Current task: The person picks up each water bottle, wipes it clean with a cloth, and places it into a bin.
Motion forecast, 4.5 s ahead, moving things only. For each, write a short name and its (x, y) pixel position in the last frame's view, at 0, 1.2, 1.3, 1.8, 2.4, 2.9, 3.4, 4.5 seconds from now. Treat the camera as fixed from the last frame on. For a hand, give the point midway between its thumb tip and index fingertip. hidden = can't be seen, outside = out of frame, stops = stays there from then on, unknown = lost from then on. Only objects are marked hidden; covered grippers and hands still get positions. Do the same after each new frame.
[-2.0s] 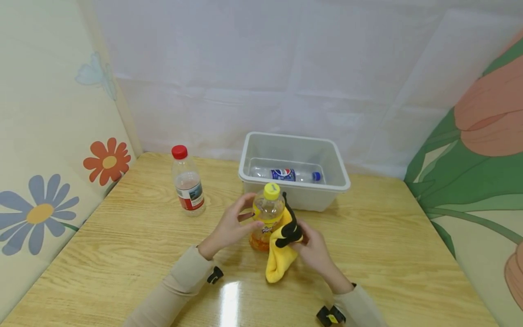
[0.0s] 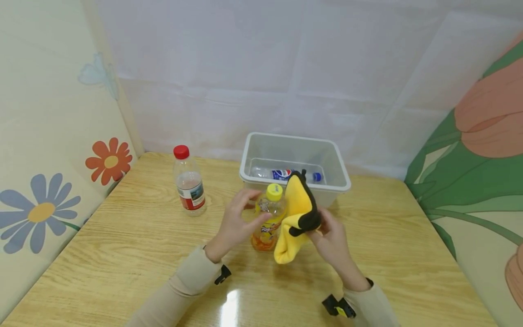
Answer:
yellow and black cloth: (298, 218) (292, 225) (292, 226) (288, 233) (289, 236) (295, 231) (302, 223) (300, 217)
right hand: (312, 222) (303, 226) (303, 226) (297, 230) (297, 232) (306, 231) (316, 226) (315, 222)

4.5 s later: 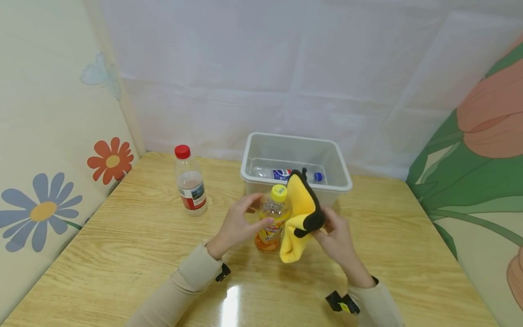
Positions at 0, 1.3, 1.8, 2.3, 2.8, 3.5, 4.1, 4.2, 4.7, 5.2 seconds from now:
yellow and black cloth: (301, 217) (292, 227) (289, 235) (290, 237) (300, 228) (306, 220) (301, 220) (300, 221) (296, 229) (291, 237)
right hand: (316, 222) (303, 228) (299, 235) (298, 237) (312, 231) (320, 226) (314, 225) (313, 226) (308, 230) (301, 237)

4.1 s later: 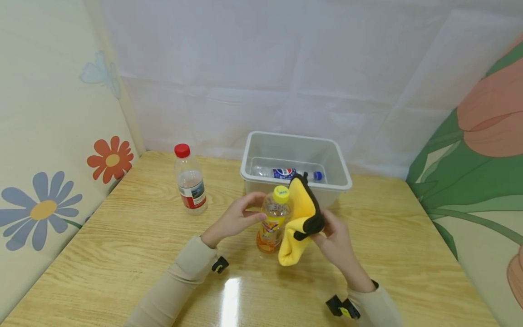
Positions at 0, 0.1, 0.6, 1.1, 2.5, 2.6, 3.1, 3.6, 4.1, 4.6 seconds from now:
yellow and black cloth: (301, 219) (300, 220) (296, 228) (291, 236) (302, 226) (304, 224) (306, 219) (304, 218) (300, 221) (296, 228)
right hand: (314, 224) (313, 225) (308, 229) (301, 236) (316, 229) (317, 228) (323, 224) (318, 223) (313, 224) (307, 229)

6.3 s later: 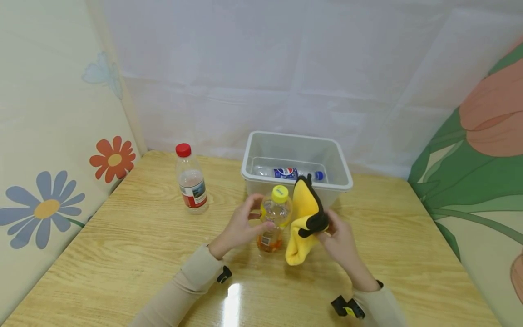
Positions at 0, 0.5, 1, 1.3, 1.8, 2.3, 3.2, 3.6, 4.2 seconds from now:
yellow and black cloth: (306, 220) (308, 217) (307, 216) (304, 217) (301, 219) (297, 228) (297, 234) (305, 226) (308, 216)
right hand: (320, 225) (323, 220) (320, 219) (318, 217) (311, 217) (306, 224) (306, 233) (318, 228) (322, 218)

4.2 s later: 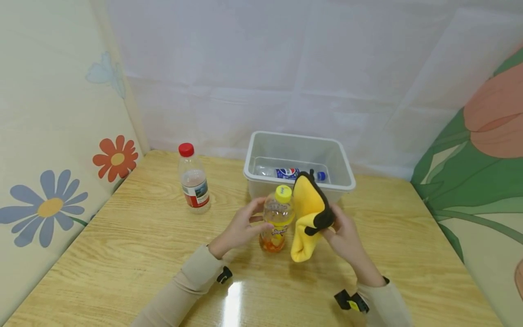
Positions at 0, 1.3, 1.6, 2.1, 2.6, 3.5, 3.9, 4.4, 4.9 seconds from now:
yellow and black cloth: (311, 216) (300, 223) (297, 230) (293, 237) (299, 233) (310, 216) (307, 217) (302, 225) (297, 238)
right hand: (324, 218) (312, 221) (307, 228) (301, 232) (309, 231) (320, 218) (318, 216) (311, 219) (303, 228)

